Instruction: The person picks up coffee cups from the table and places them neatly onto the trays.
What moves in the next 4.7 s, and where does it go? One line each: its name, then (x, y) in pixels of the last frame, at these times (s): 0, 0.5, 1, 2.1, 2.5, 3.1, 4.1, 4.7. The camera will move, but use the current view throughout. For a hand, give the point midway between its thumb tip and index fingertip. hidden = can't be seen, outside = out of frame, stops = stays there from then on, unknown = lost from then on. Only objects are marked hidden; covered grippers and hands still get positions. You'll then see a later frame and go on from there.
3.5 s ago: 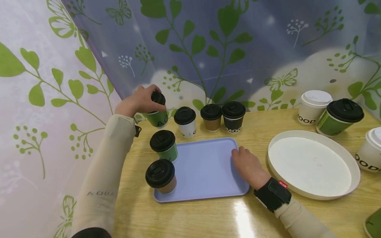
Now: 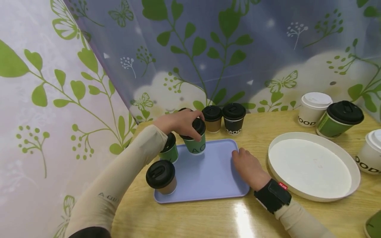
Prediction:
left hand: (202, 129) (201, 128) (199, 128) (200, 132) (200, 133) (200, 135) (200, 138) (201, 119)

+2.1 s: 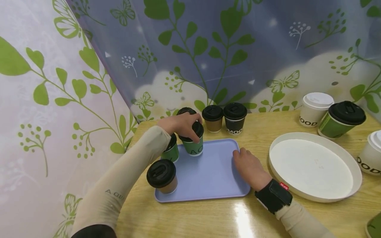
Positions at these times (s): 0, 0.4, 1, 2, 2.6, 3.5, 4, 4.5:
left hand: (201, 132) (201, 133) (201, 134) (201, 138) (202, 118) (192, 109) (196, 110) (196, 112)

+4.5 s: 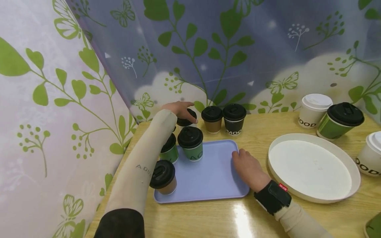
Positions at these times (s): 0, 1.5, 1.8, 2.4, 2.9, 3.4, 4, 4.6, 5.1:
white paper cup with black lid: (187, 122) (188, 121) (189, 119) (192, 114) (196, 109) (205, 112) (203, 127) (199, 140) (199, 156)
left hand: (196, 113) (196, 116) (196, 113) (200, 107) (204, 102) (212, 103) (210, 116) (208, 132) (208, 149)

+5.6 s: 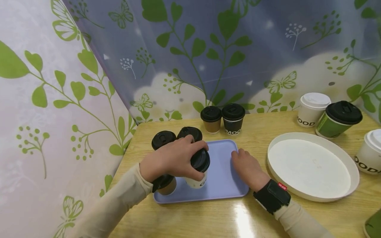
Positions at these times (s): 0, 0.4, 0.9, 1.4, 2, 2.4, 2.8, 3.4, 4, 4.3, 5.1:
white paper cup with black lid: (195, 168) (193, 173) (194, 175) (191, 175) (190, 175) (192, 174) stops
left hand: (205, 160) (203, 165) (203, 167) (201, 168) (199, 168) (200, 167) (202, 167) (207, 149) (209, 112) (211, 111) unknown

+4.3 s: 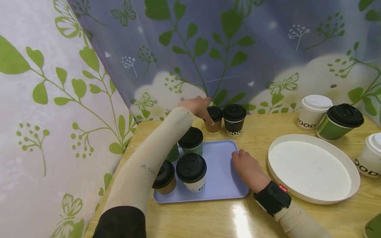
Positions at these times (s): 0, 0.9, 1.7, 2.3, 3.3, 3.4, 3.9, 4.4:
brown paper cup with black lid: (213, 120) hidden (211, 125) (214, 127) (213, 124) (213, 125) (214, 127) (217, 132)

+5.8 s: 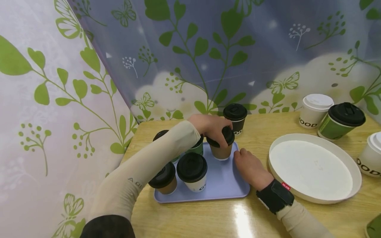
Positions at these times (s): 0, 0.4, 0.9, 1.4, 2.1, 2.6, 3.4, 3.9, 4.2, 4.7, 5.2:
left hand: (229, 136) (230, 137) (232, 138) (230, 140) (228, 138) (228, 140) (233, 120) (236, 110) (237, 110) (240, 114) (239, 117)

